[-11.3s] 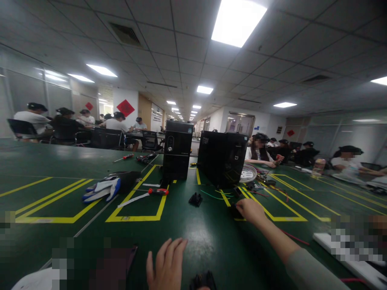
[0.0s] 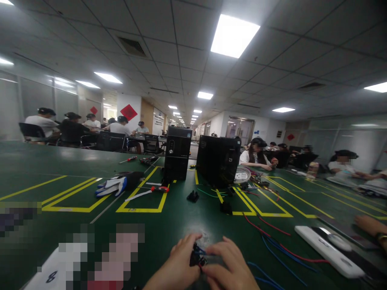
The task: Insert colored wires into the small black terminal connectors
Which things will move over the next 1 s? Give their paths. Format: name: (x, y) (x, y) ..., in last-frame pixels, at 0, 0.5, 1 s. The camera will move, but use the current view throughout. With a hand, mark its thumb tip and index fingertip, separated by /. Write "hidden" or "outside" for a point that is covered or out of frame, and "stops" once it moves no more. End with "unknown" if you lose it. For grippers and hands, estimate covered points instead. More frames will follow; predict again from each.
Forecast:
blue wire: (201, 252) (220, 262) (212, 273)
red wire: hidden (211, 281) (190, 279)
left hand: (193, 270)/(202, 236) (198, 269)/(199, 237) (187, 277)/(198, 240)

